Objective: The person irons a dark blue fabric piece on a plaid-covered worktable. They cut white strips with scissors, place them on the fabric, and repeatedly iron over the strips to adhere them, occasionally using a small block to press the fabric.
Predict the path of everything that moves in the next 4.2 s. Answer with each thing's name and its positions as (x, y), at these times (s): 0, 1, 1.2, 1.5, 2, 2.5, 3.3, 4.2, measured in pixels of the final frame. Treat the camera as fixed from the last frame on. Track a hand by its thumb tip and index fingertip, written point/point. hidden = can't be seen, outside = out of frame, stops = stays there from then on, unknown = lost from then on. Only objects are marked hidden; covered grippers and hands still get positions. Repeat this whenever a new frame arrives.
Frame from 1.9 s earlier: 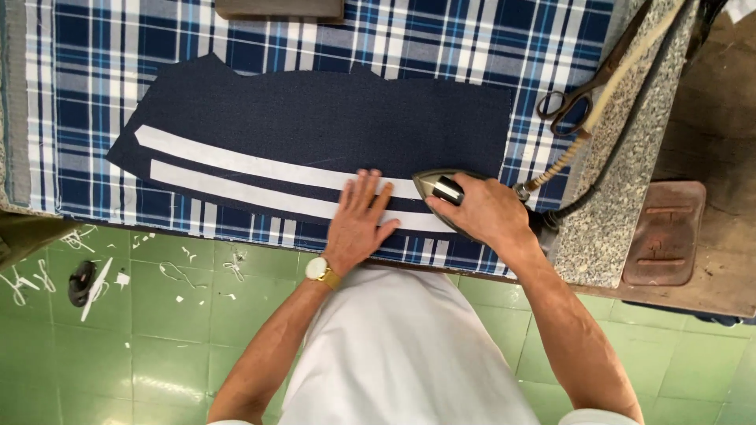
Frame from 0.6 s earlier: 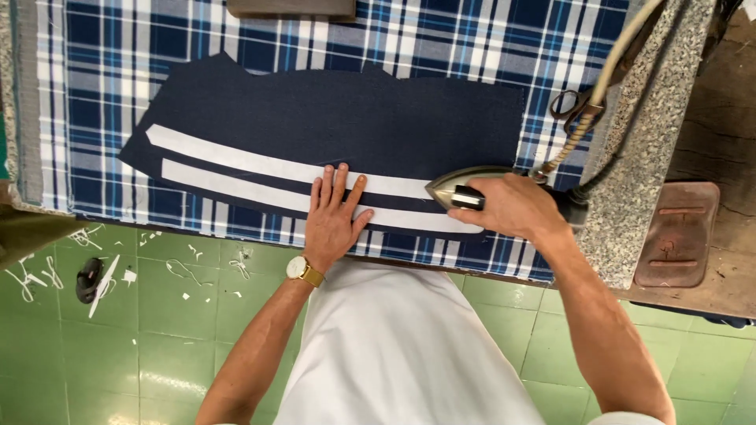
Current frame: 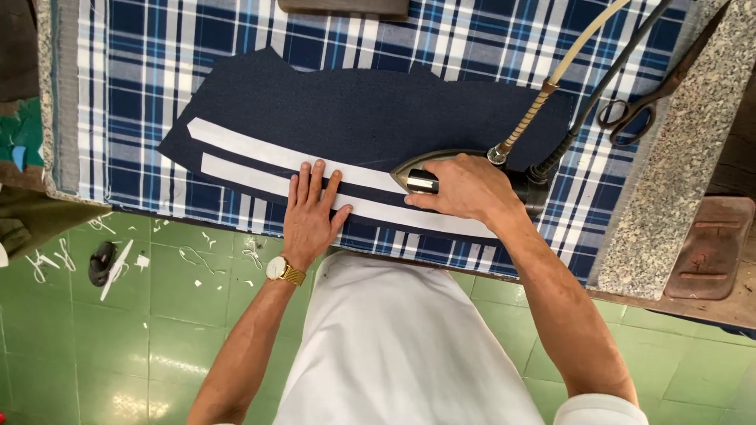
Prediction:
steam iron with hose: (463, 184) (547, 209) (546, 211) (510, 205) (423, 193) (481, 208) (493, 213) (369, 184)
left hand: (352, 206)/(340, 171) (356, 206)/(341, 170) (353, 206)/(339, 171) (352, 207)/(338, 172) (337, 203)/(321, 166) (342, 199)/(326, 162) (337, 204)/(325, 167) (330, 203)/(311, 163)
right hand: (408, 201)/(429, 190) (510, 217)/(531, 218) (510, 219)/(530, 219) (473, 219)/(489, 209) (377, 214)/(397, 199) (447, 217)/(471, 216) (460, 221)/(481, 218) (318, 201)/(342, 178)

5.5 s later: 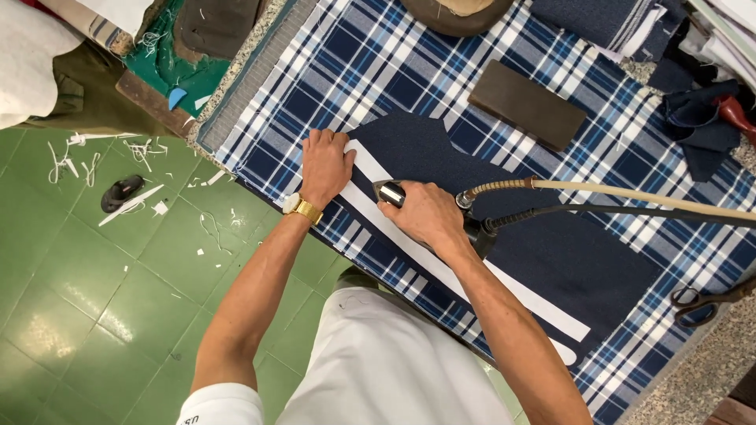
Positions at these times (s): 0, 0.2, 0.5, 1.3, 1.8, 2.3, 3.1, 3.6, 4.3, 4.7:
steam iron with hose: (430, 217) (426, 212) (413, 202) (394, 184) (371, 160) (369, 161) (373, 161) (386, 170) (553, 326) (599, 359)
left hand: (353, 153)/(347, 142) (351, 149)/(346, 143) (350, 149)/(347, 143) (338, 147)/(329, 146) (262, 177)/(226, 173) (260, 177)/(227, 175) (262, 177)/(228, 175) (264, 177)/(228, 177) (268, 179)/(231, 178) (368, 203)/(365, 167)
right hand: (379, 206)/(401, 202) (375, 201)/(398, 198) (364, 190)/(386, 188) (351, 172)/(374, 170) (330, 144)/(351, 147) (319, 145)/(351, 129) (328, 141)/(354, 129) (343, 142)/(366, 137) (511, 311)/(525, 310) (582, 344)/(590, 358)

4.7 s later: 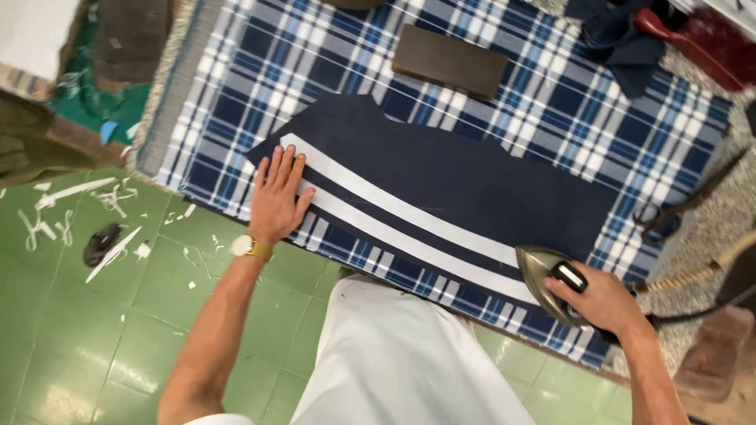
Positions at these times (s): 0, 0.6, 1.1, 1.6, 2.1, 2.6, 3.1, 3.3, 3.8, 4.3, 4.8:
steam iron with hose: (567, 290) (537, 264) (408, 221) (549, 273) (604, 304) (588, 294) (416, 228) (408, 227) (597, 310) outside outside
dark rectangular pressing block: (449, 63) (449, 63) (449, 63) (449, 63) (453, 60) (426, 210) (298, 164) (291, 162) (414, 230) (547, 276) (621, 166)
left hand: (312, 190)/(302, 156) (317, 193)/(313, 158) (315, 192)/(305, 157) (337, 181)/(323, 147) (462, 100)/(472, 37) (426, 241)/(459, 201) (298, 194)/(313, 143) (289, 191)/(309, 142) (416, 259)/(433, 214) (548, 304)/(577, 268) (664, 221)/(668, 208)
right hand: (547, 279)/(560, 291) (482, 268)/(500, 258) (351, 232)/(371, 219) (508, 253)/(506, 253) (582, 272)/(588, 291) (565, 266)/(571, 274) (356, 218)/(382, 227) (359, 211)/(379, 220) (569, 277)/(567, 284) outside outside

